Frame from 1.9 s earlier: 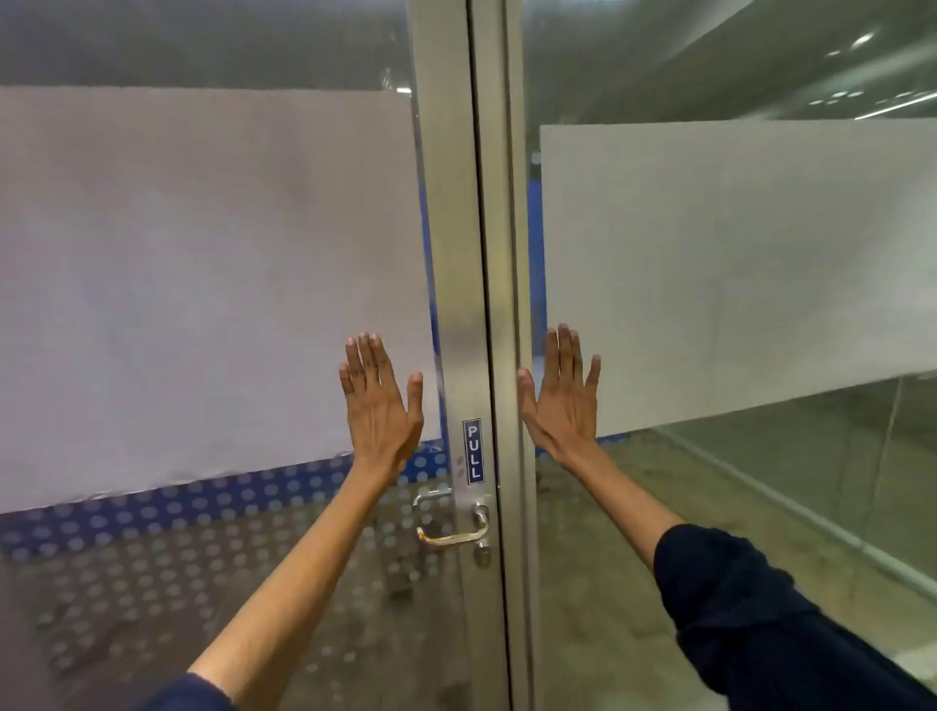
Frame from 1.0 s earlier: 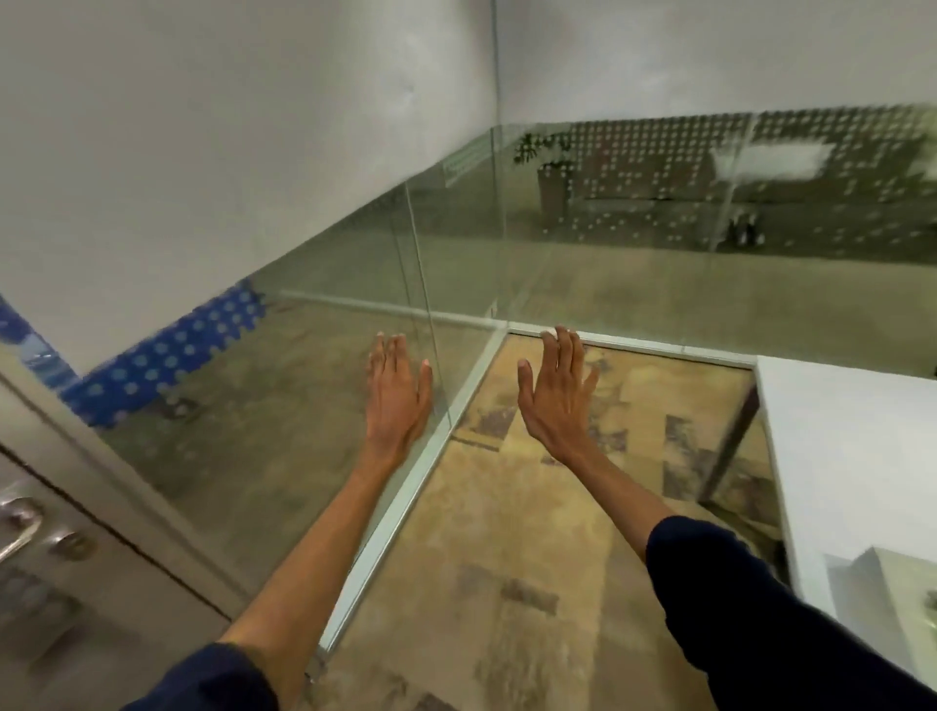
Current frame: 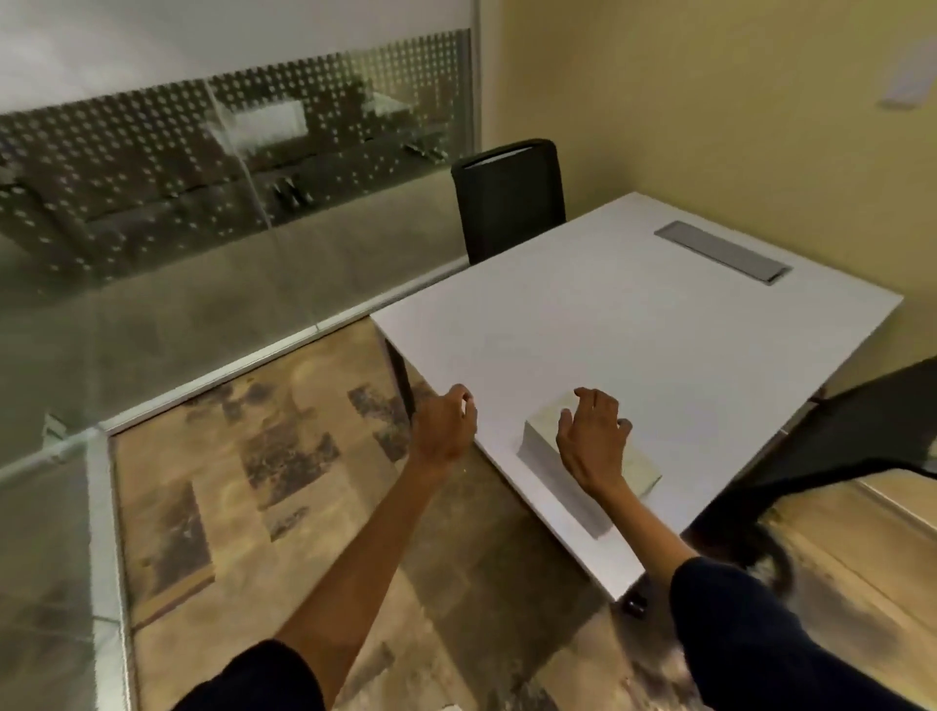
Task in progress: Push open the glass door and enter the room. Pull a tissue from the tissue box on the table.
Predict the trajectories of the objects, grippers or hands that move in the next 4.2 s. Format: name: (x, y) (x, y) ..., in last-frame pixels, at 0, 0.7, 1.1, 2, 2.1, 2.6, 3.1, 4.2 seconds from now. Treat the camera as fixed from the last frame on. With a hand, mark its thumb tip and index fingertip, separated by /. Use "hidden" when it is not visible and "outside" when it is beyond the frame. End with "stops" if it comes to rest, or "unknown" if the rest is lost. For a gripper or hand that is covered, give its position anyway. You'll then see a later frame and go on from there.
white tissue: hidden hidden hidden hidden hidden (590, 440) (603, 435) (602, 385)
left hand: (468, 398)/(466, 398) (573, 412)/(580, 409) (584, 427)/(588, 428) (584, 429)/(584, 429) (584, 429)/(583, 429) (588, 433)/(584, 434) (596, 434)/(595, 434) (592, 370)/(601, 374)
right hand: (571, 412)/(580, 397) (621, 445)/(619, 441) (612, 439)/(606, 440) (601, 446)/(603, 451) (602, 451)/(602, 452) (600, 440)/(600, 437) (617, 425)/(612, 427) (620, 374)/(623, 381)

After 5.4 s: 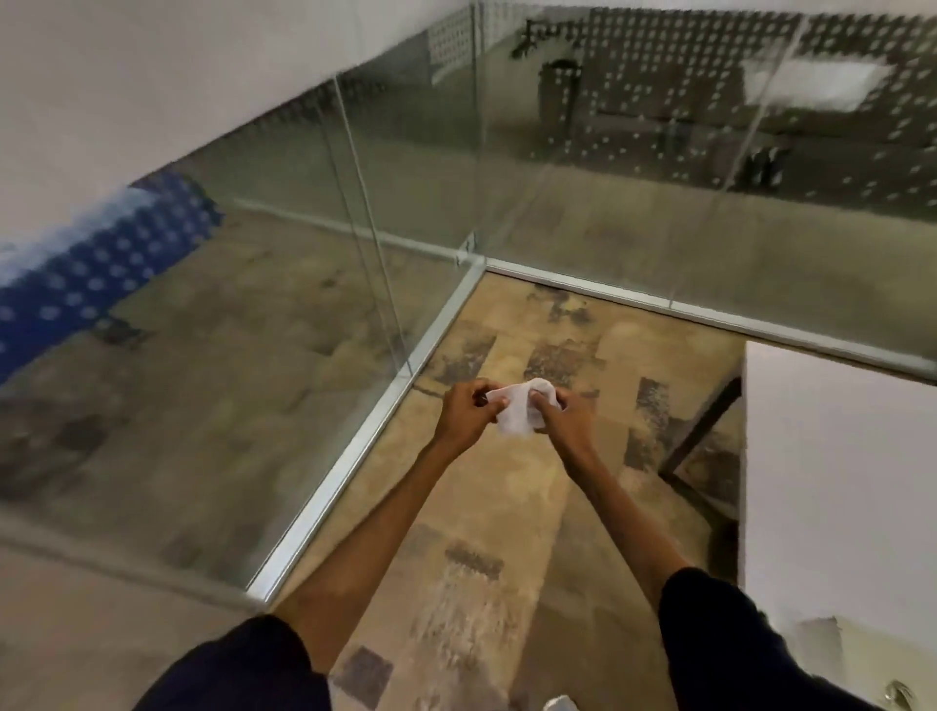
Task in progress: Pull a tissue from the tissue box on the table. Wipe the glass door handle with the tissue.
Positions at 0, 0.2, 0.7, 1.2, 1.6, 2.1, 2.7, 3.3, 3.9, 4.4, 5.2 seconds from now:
white tissue: (520, 406) (399, 405) (91, 452) outside outside outside outside outside outside outside outside
left hand: (502, 404)/(505, 398) (382, 407)/(386, 399) (69, 458)/(74, 445) outside outside outside outside outside outside outside outside
right hand: (534, 393)/(527, 400) (409, 391)/(404, 398) (82, 451)/(89, 442) outside outside outside outside outside outside outside outside

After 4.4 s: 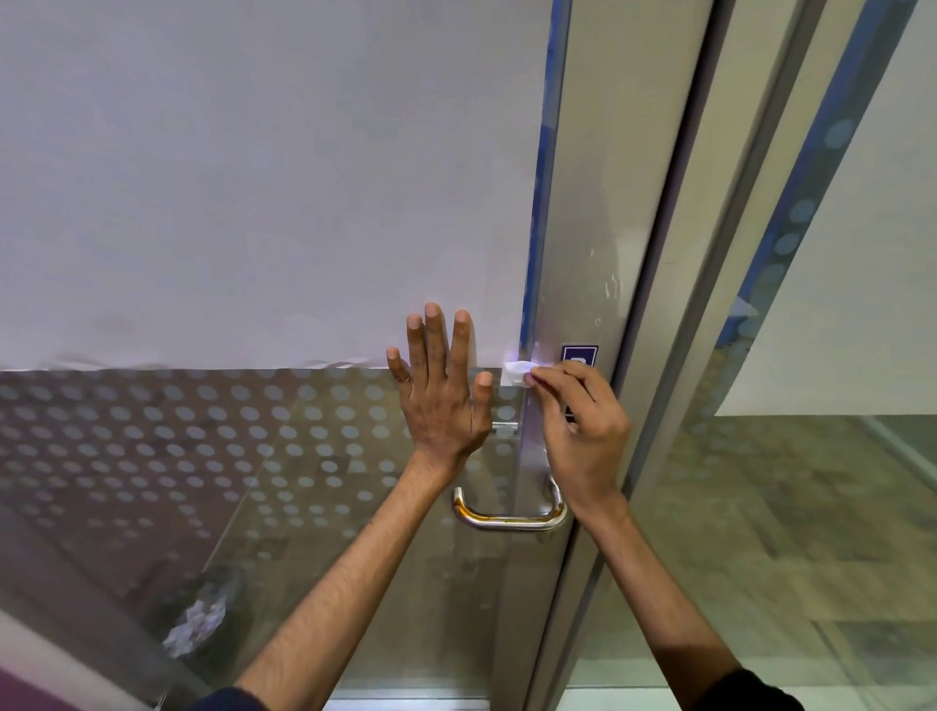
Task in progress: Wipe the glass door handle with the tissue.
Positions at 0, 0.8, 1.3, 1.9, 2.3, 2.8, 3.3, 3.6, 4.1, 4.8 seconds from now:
white tissue: (518, 374) (526, 364) (517, 444) (520, 452) (527, 353) (539, 438) (547, 486) (546, 495) (534, 515) (470, 509)
right hand: (540, 383)/(543, 366) (557, 372)/(541, 372) (551, 461)/(533, 466) (547, 467)/(531, 463) (553, 359)/(544, 368) (557, 444)/(561, 451) (555, 490)/(553, 476) (553, 498)/(546, 482) (542, 519)/(536, 507) (460, 508)/(469, 501)

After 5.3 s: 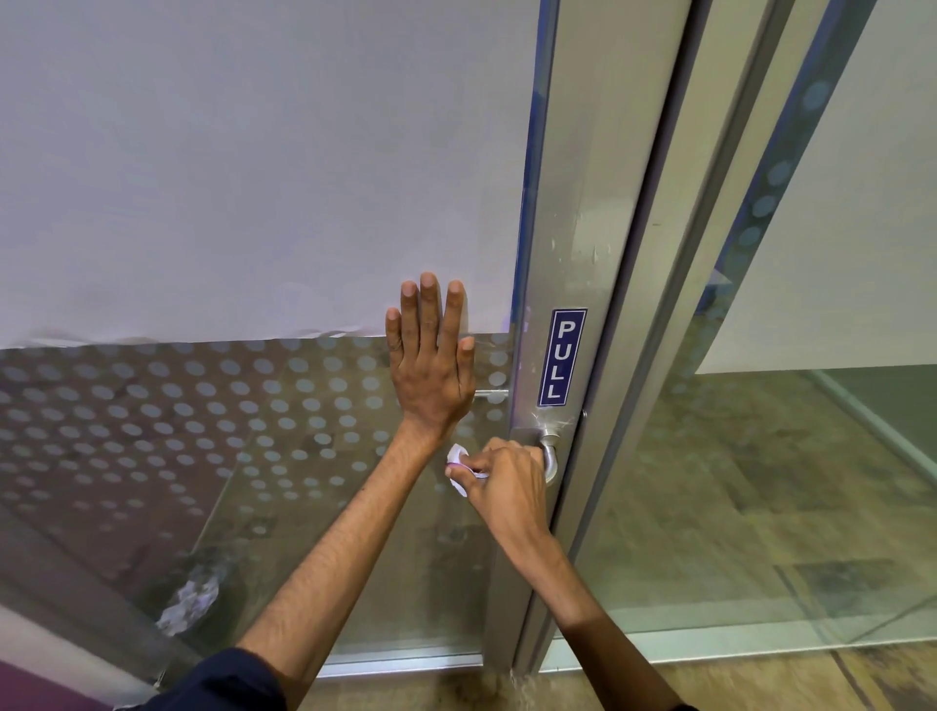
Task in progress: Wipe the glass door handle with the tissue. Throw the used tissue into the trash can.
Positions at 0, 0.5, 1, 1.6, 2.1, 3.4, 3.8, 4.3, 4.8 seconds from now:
white tissue: (460, 466) (507, 477) (532, 466) (453, 455) (454, 472) (547, 450) (502, 477) (390, 518) outside
left hand: (456, 327)/(434, 275) (457, 329)/(435, 277) (446, 335)/(432, 285) (439, 337)/(412, 287) (439, 336)/(414, 287) (444, 338)/(418, 288) (446, 373)/(447, 333) (378, 514)/(387, 536) outside
right hand: (445, 458)/(453, 453) (517, 489)/(509, 474) (546, 478)/(536, 457) (444, 482)/(455, 475) (459, 497)/(460, 488) (561, 468)/(546, 451) (515, 498)/(507, 477) (422, 526)/(407, 501) (208, 706)/(200, 679)

